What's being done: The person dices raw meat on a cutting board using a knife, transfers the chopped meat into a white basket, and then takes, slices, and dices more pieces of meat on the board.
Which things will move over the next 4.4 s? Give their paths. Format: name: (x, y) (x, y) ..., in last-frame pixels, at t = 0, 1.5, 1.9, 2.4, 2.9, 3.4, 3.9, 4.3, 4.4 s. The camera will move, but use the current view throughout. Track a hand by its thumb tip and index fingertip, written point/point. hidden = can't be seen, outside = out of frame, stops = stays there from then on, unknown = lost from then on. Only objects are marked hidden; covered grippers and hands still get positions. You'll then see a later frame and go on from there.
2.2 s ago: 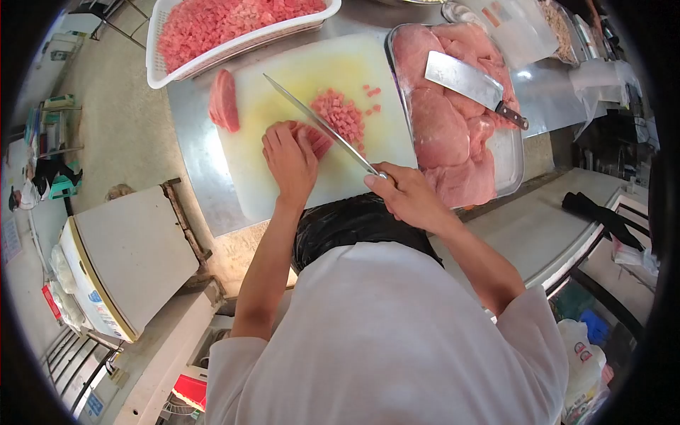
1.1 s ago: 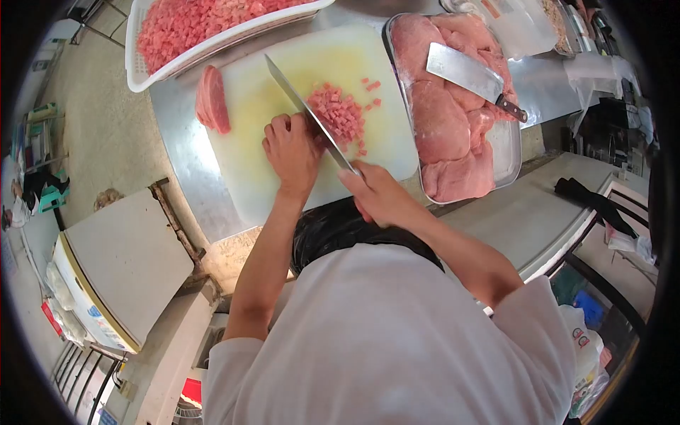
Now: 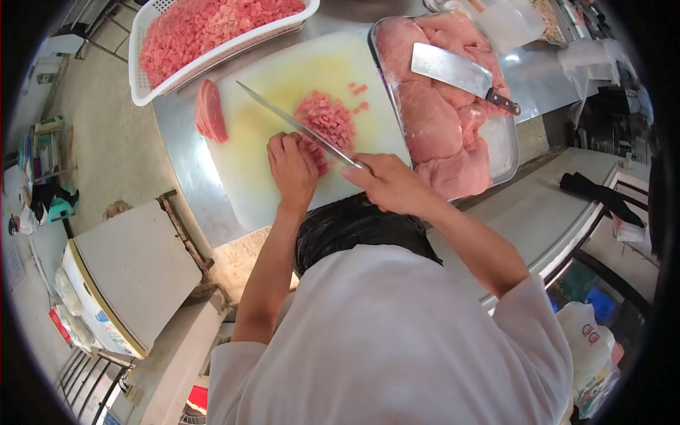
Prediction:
cleaver with light wooden handle: (303, 127) (320, 128) (312, 126) (293, 119) (287, 114) (317, 136) (302, 132) (282, 125) (295, 134)
left hand: (303, 144)/(299, 135) (317, 149)/(280, 128) (291, 132)/(289, 129) (297, 133)/(290, 125) (295, 131)/(290, 126) (299, 140)/(296, 137) (295, 143)/(293, 141) (299, 146)/(297, 140) (291, 150)/(288, 144)
right hand: (344, 168)/(358, 179) (360, 179)/(369, 178) (346, 173)/(360, 186) (317, 155)/(326, 158) (311, 153)/(323, 170) (366, 179)/(384, 197) (348, 171)/(362, 186) (319, 155)/(331, 163) (340, 170)/(356, 179)

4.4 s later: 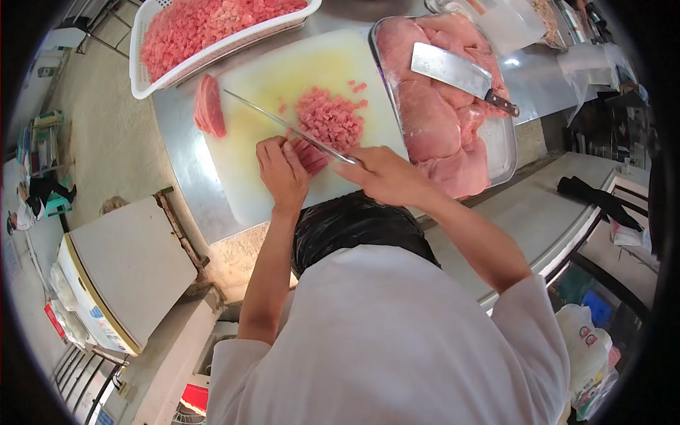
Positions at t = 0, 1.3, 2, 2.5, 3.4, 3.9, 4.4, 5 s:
cleaver with light wooden handle: (293, 129) (302, 130) (285, 121) (286, 127) (276, 131) (278, 141) (290, 151) (290, 155)
left hand: (289, 145)/(287, 140) (322, 163)/(284, 132) (295, 142)/(290, 136) (303, 144)/(292, 137) (293, 149)/(287, 145) (288, 151)/(284, 147) (288, 153)/(284, 148) (289, 159)/(285, 154)
right hand: (338, 165)/(353, 176) (347, 172)/(352, 174) (320, 161)/(330, 170) (321, 169)/(332, 176) (311, 170)/(329, 180) (314, 177)/(329, 186) (331, 191)/(346, 194) (333, 194)/(349, 197)

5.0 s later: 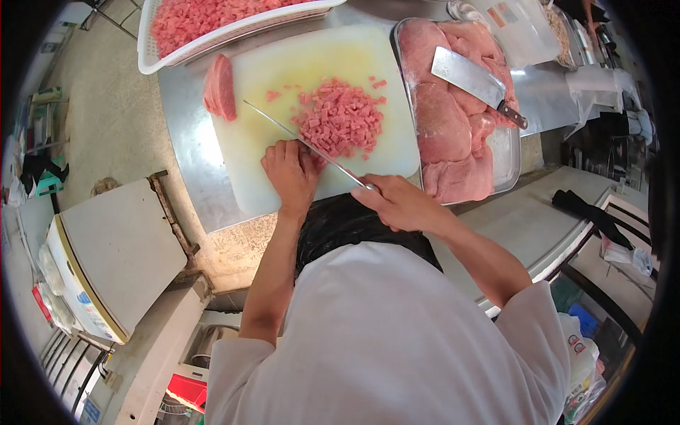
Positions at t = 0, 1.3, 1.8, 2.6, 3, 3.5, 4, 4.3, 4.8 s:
cleaver with light wooden handle: (308, 146) (291, 149) (288, 156) (290, 161) (337, 171) (397, 120) (392, 124) (371, 141) (379, 125)
pile of diced raw meat: (340, 118) (340, 118) (340, 118) (340, 118) (350, 113) (347, 116) (341, 112) (334, 110) (340, 104)
left hand: (303, 149)/(299, 144) (304, 174)/(302, 164) (301, 182)/(302, 173) (260, 185)/(252, 181) (337, 127)/(321, 89) (374, 163)/(333, 116) (380, 135)/(354, 95) (371, 117)/(345, 87) (380, 113)/(356, 74)
right hand: (352, 189)/(363, 193) (335, 184)/(350, 195) (334, 191)/(342, 195) (349, 209)/(353, 195) (382, 214)/(384, 198) (399, 194)/(413, 166) (405, 179)/(399, 178) (378, 185)/(376, 188) (389, 192)/(380, 188)

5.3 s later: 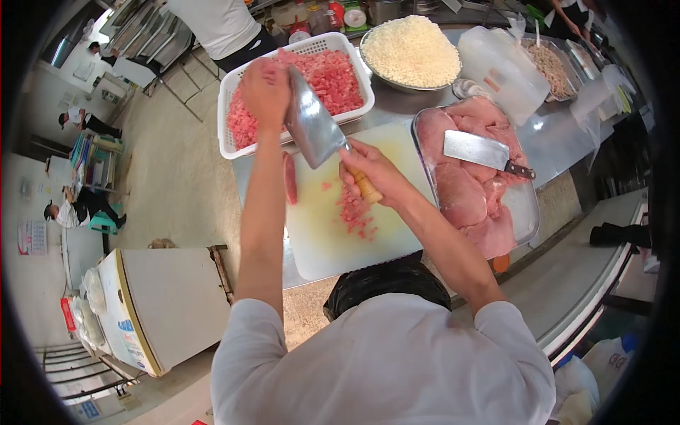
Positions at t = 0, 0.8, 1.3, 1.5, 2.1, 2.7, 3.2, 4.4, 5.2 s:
cleaver with light wooden handle: (319, 127) (406, 181) (403, 204) (413, 204) (369, 218) (319, 170) (423, 218) (413, 192) (416, 194)
pile of diced raw meat: (276, 76) (363, 204) (366, 222) (366, 222) (353, 211) (254, 104) hidden hidden hidden
small slab of raw meat: (290, 178) (290, 178) (290, 178) (290, 178) (290, 178) (290, 178) (290, 178) (303, 177) (317, 196)
left hand: (279, 67)/(266, 60) (369, 181)/(372, 173) (362, 202)/(358, 187) (377, 234)/(360, 205) (370, 209)/(349, 194) (261, 98)/(251, 94) (289, 76)/(284, 68) (308, 187)/(296, 176) (262, 158)/(255, 161)
right hand: (339, 150)/(335, 157) (424, 233)/(424, 221) (428, 250)/(423, 244) (438, 244)/(431, 239) (391, 255)/(384, 251) (352, 222)/(353, 223) (435, 269)/(432, 263) (426, 237)/(425, 234) (422, 242)/(423, 241)

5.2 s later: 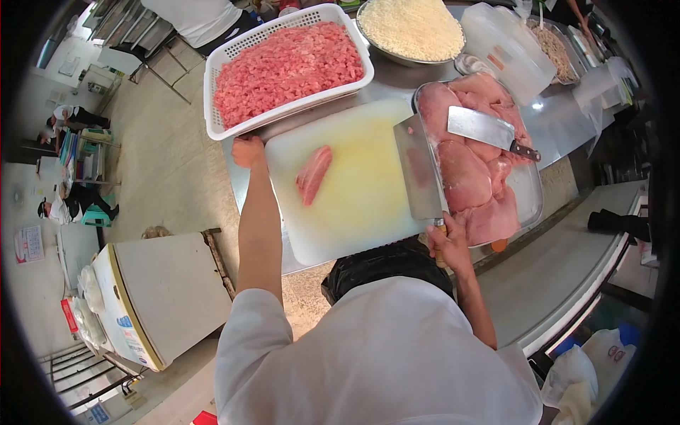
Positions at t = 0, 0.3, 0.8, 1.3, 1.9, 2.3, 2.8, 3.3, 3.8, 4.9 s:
cleaver with light wooden handle: (420, 173) (422, 174) (420, 174) (421, 173) (411, 173) (385, 177) (362, 197) (337, 187) (339, 188) (319, 176)
small slab of raw meat: (313, 175) (313, 175) (313, 175) (313, 175) (334, 170) (351, 195) (351, 196) (352, 194) (349, 196) (349, 183)
left hand: (253, 138)/(246, 141) (252, 135)/(245, 140) (250, 144)/(245, 149) (219, 136)/(222, 137) (334, 181)/(332, 160) (348, 207)/(343, 187) (343, 199)/(342, 191) (345, 201)/(341, 187) (343, 204)/(344, 194) (344, 206)/(344, 197)
right hand: (427, 225)/(427, 223) (428, 227)/(429, 224) (428, 229)/(430, 226) (430, 225)/(430, 223) (429, 221)/(427, 214) (412, 226)/(411, 211) (404, 237)/(406, 226) (373, 223)/(379, 211) (375, 227)/(381, 214) (351, 211)/(356, 200)

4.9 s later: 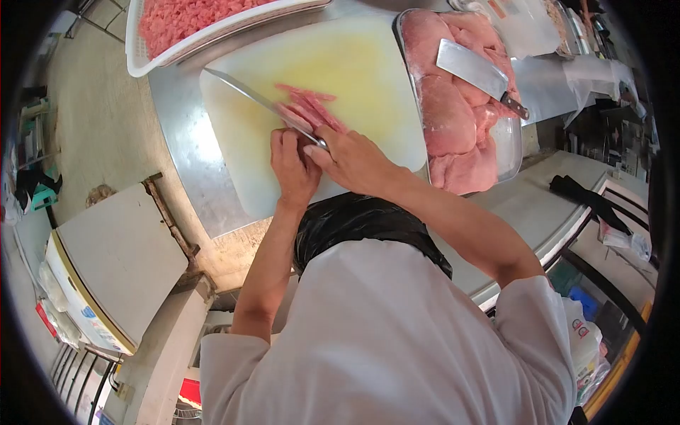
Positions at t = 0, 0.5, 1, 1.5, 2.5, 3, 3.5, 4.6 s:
cleaver with light wooden handle: (271, 108) (288, 117) (285, 121) (296, 127) (317, 140) (304, 148) (274, 118) (318, 109)
left hand: (304, 146)/(304, 134) (300, 143)/(299, 134) (302, 146)/(300, 138) (299, 146)/(298, 138) (299, 144)/(295, 137) (299, 148)/(297, 138) (298, 147)/(297, 139) (300, 102)/(278, 82)
right hand: (314, 154)/(320, 138) (329, 164)/(339, 153) (331, 171)/(338, 158) (340, 173)/(345, 159) (370, 200)/(376, 185) (360, 206)/(369, 188) (317, 162)/(328, 153) (337, 178)/(342, 158)

